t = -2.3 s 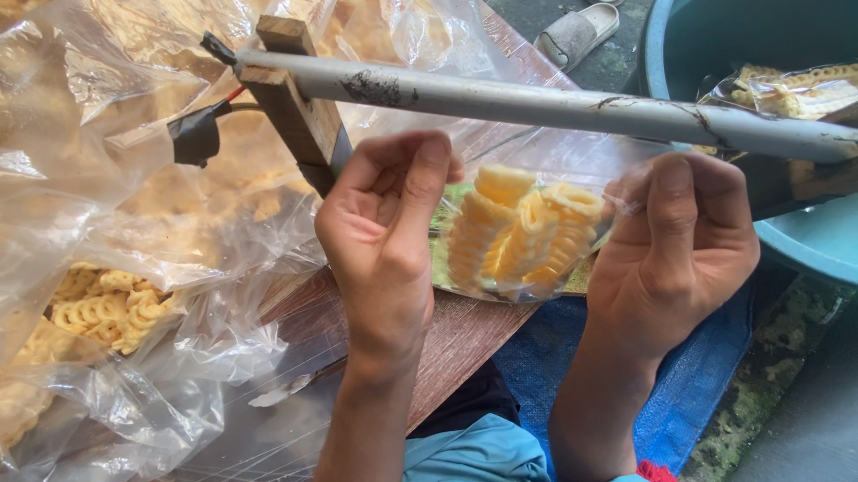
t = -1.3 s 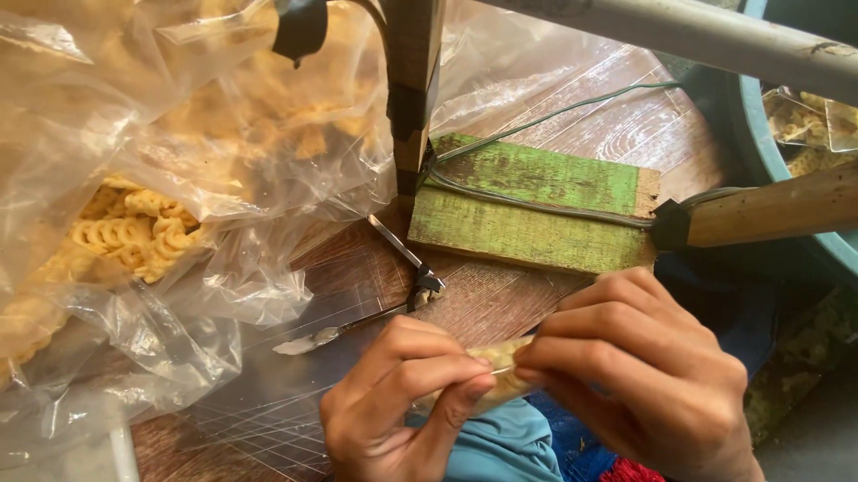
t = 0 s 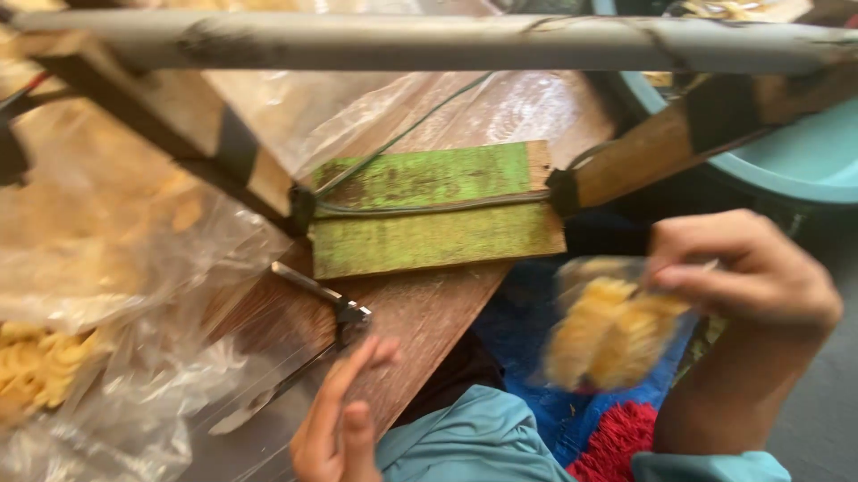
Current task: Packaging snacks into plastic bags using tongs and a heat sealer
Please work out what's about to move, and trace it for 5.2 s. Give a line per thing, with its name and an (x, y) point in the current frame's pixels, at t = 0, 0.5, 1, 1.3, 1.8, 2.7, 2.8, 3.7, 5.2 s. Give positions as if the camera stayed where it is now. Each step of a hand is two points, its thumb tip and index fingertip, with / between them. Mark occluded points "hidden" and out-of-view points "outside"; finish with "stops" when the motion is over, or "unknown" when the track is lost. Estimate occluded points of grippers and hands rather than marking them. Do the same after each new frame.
small filled snack packet: (610, 328) (716, 8) hidden hidden hidden hidden hidden hidden hidden
metal tongs: (324, 328) (324, 328) (324, 328) (324, 328) (324, 328) (324, 328) (324, 328) (324, 328) (290, 343)
small clear plastic bag: hidden hidden hidden outside (245, 480) outside outside outside outside
right hand: (662, 281)/(664, 298) (694, 211)/(657, 223) outside/(266, 479) (291, 480)/(266, 472) (300, 387)/(291, 394) (296, 414)/(296, 415) (297, 412)/(293, 414) outside (295, 397)/(317, 325)

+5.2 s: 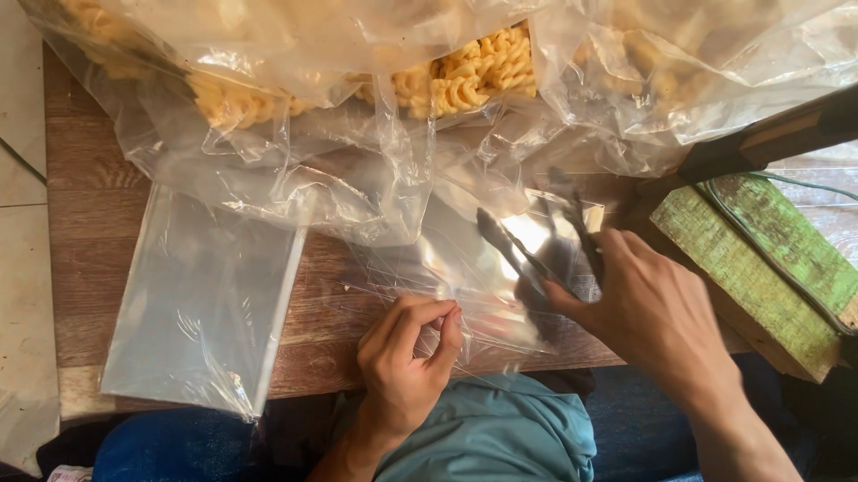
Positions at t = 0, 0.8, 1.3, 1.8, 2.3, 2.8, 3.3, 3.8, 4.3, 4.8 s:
metal tongs: (550, 250) hidden hidden (564, 131) (577, 106) (575, 115) (561, 121) (660, 374) (604, 362) (647, 389)
small clear plastic bag: (436, 301) (442, 301) (444, 293) (444, 298) (445, 298) (447, 293) (445, 292) (438, 290) (449, 300) (453, 290)
yellow ridged snack stick: hidden hidden hidden hidden (529, 71) (523, 61) (510, 87) (573, 329) (518, 320) (558, 361)
left hand: (458, 316)/(454, 306) (461, 321)/(458, 310) (466, 317)/(461, 305) (462, 318)/(459, 309) (463, 316)/(461, 304) (464, 315)/(458, 306) (463, 317)/(460, 308) (468, 309)/(464, 303) (525, 342)/(528, 337) (495, 299)/(493, 289)
right hand: (541, 295)/(605, 265) (443, 10)/outside (434, 46)/(462, 14) (525, 155)/(588, 55) (575, 131)/(594, 91) (586, 149)/(591, 102) (562, 164)/(586, 104) (707, 418)/(671, 369) (638, 398)/(611, 363) (692, 423)/(641, 379)

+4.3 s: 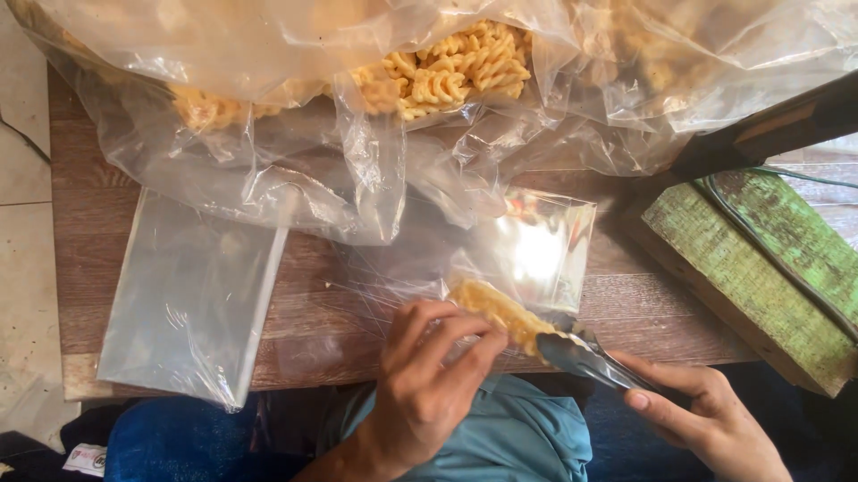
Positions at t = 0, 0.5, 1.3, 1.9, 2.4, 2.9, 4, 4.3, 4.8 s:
metal tongs: (599, 363) (640, 393) (596, 352) (602, 347) (591, 315) (537, 333) (522, 345) (568, 344) (483, 80)
small clear plastic bag: (422, 297) (421, 287) (434, 288) (444, 281) (458, 274) (451, 272) (402, 300) (353, 291) (348, 299)
yellow ridged snack stick: (509, 317) (547, 360) (517, 311) (550, 317) (541, 271) (465, 262) (385, 292) (309, 284) (301, 290)
left hand: (501, 341)/(503, 337) (467, 296)/(462, 286) (491, 310)/(490, 306) (482, 300)/(476, 295) (469, 290)/(457, 276) (525, 324)/(517, 316) (425, 294)/(431, 258) (370, 285)/(373, 255) (355, 293)/(360, 258)
right hand: (631, 401)/(606, 363) (684, 430)/(633, 381) (636, 395)/(612, 359) (640, 394)/(618, 352) (607, 365)/(585, 330) (543, 368)/(540, 326) (544, 394)/(537, 340) (582, 401)/(581, 311) (463, 76)/(500, 23)

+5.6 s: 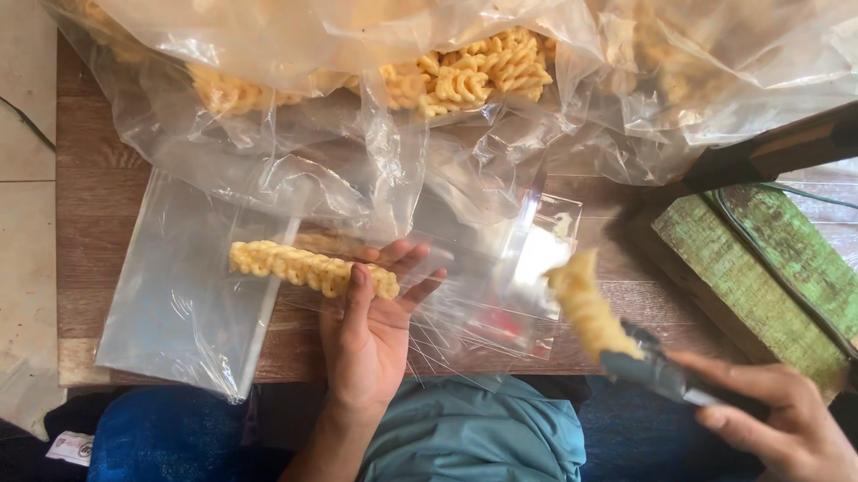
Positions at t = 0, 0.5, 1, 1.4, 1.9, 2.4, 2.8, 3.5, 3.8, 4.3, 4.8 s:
metal tongs: (666, 378) (593, 379) (566, 350) (571, 363) (658, 312) (556, 21) (588, 32) (624, 159) (681, 316) (608, 371) (550, 342)
small clear plastic bag: (355, 278) (388, 292) (409, 296) (386, 296) (377, 281) (392, 285) (387, 285) (389, 287) (377, 284) (391, 287) (401, 288)
yellow ridged snack stick: (314, 269) (342, 272) (366, 283) (332, 285) (333, 287) (347, 290) (343, 291) (337, 291) (332, 289) (346, 291) (354, 289)
yellow ridged snack stick: (590, 311) (504, 342) (477, 302) (443, 292) (351, 249) (368, 253) (366, 255) (354, 255) (342, 252) (359, 254) (370, 254)
yellow ridged snack stick: hidden hidden hidden hidden hidden hidden (577, 32) (549, 79) (600, 238) (515, 326) (462, 285)
left hand: (358, 275)/(375, 256) (406, 295)/(418, 266) (459, 307)/(452, 260) (418, 296)/(418, 255) (423, 296)/(417, 249) (440, 305)/(421, 246) (435, 307)/(434, 263) (416, 304)/(418, 257) (399, 292)/(404, 249) (414, 299)/(418, 255) (444, 314)/(440, 255)
right hand: (702, 423)/(665, 368) (625, 418)/(595, 369) (588, 406)/(591, 326) (600, 416)/(600, 351) (682, 395)/(712, 299) (543, 14)/outside (556, 47)/(599, 3) (643, 218)/(657, 177) (719, 369)/(697, 317) (644, 409)/(617, 372) (563, 396)/(571, 323)

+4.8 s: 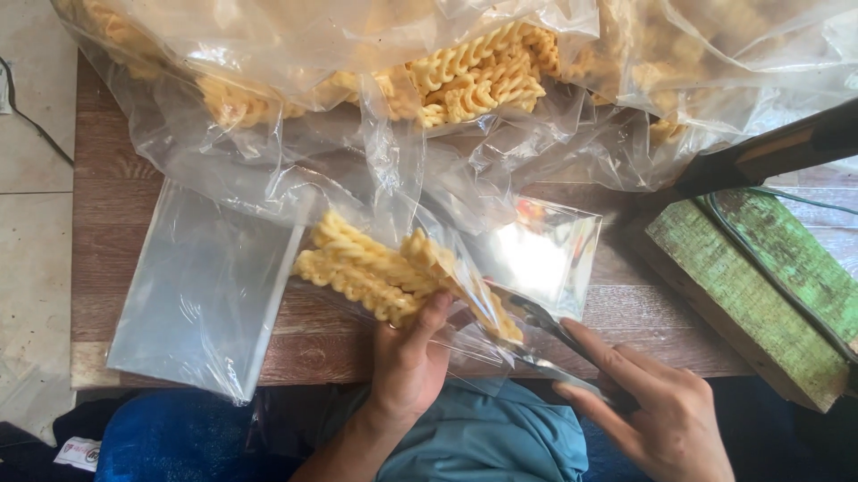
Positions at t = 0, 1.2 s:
metal tongs: (550, 341) (566, 332)
small clear plastic bag: (402, 285) (442, 281)
yellow ridged snack stick: (357, 285) (404, 300)
yellow ridged snack stick: (373, 252) (425, 268)
yellow ridged snack stick: (463, 285) (453, 245)
left hand: (444, 310)/(441, 254) (494, 342)/(487, 268)
right hand: (562, 394)/(571, 322) (598, 388)/(601, 317)

